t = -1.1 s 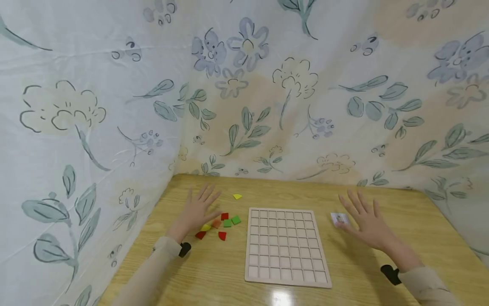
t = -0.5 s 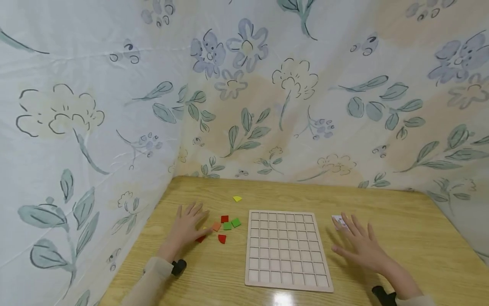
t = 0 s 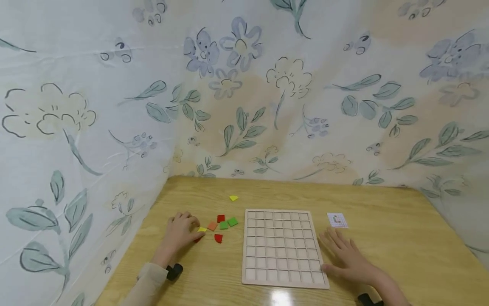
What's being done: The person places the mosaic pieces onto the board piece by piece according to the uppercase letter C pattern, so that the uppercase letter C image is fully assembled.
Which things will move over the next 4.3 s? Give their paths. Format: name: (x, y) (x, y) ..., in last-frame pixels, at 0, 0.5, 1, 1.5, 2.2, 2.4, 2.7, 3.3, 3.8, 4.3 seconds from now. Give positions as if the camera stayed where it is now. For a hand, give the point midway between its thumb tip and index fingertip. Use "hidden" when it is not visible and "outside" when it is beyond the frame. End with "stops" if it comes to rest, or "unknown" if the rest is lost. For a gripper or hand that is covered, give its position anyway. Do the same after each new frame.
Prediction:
yellow quarter-circle tile: (202, 229) (202, 228) (211, 223) (225, 222) (244, 221) (248, 221) (255, 222) (264, 222) (267, 221) (268, 220)
left hand: (203, 232) (204, 231) (213, 226) (228, 225) (247, 223) (251, 224) (258, 222) (267, 223) stops

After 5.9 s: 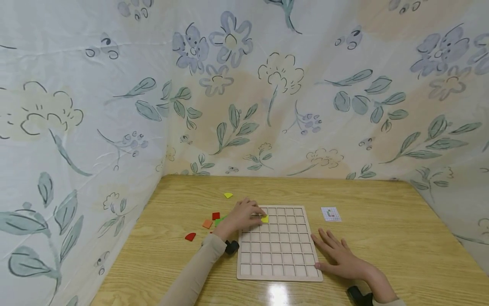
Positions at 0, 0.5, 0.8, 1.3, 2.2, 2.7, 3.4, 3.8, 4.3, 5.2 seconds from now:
red square tile: (216, 216) (216, 216) (216, 216) (216, 216) (216, 216) (216, 214) (229, 212) (236, 212) (249, 214) (265, 218)
left hand: (266, 221) (255, 219) (244, 217) (227, 216) (215, 217) (215, 215) (227, 215) (236, 215) (249, 216) (264, 220)

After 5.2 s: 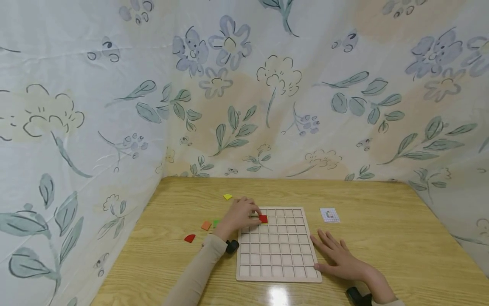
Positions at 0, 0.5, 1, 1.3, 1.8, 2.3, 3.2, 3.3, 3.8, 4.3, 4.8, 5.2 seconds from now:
yellow quarter-circle tile: (228, 196) (228, 196) (228, 196) (228, 196) (228, 196) (228, 196) (228, 196) (228, 196) (228, 197) (230, 196) (235, 198) (243, 199)
left hand: (263, 221) (268, 222) (272, 221) (272, 221) (268, 219) (251, 209) (229, 198) (228, 197) (227, 198) (229, 198) (234, 199) (243, 200)

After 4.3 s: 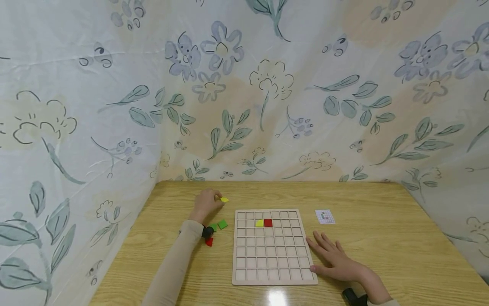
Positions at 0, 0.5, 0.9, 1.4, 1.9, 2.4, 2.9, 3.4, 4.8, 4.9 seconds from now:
yellow quarter-circle tile: (225, 200) (230, 201) (238, 202) (247, 206) (257, 209) (266, 215) (273, 220) (276, 222) stops
left hand: (224, 201) (230, 202) (238, 204) (248, 207) (257, 211) (267, 216) (274, 221) (277, 223) (274, 223) (272, 223)

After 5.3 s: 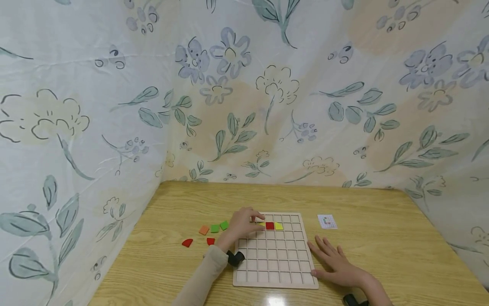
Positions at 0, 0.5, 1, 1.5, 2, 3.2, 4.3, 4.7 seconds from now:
green square tile: (215, 229) (215, 229) (215, 229) (215, 229) (215, 229) (229, 228) (252, 234) (259, 234)
left hand: (267, 225) (251, 224) (238, 226) (225, 226) (217, 230) (230, 231) (254, 236) (260, 235)

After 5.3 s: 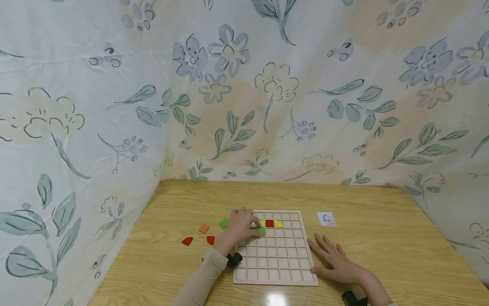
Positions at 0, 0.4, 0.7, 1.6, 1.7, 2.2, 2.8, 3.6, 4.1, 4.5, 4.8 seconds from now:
green square tile: (224, 224) (224, 224) (224, 224) (224, 224) (224, 224) (224, 224) (224, 224) (231, 222) (241, 224) (249, 224) (255, 226)
left hand: (263, 234) (263, 234) (262, 232) (244, 224) (242, 224) (230, 225) (224, 226) (231, 224) (241, 226) (248, 227) (255, 228)

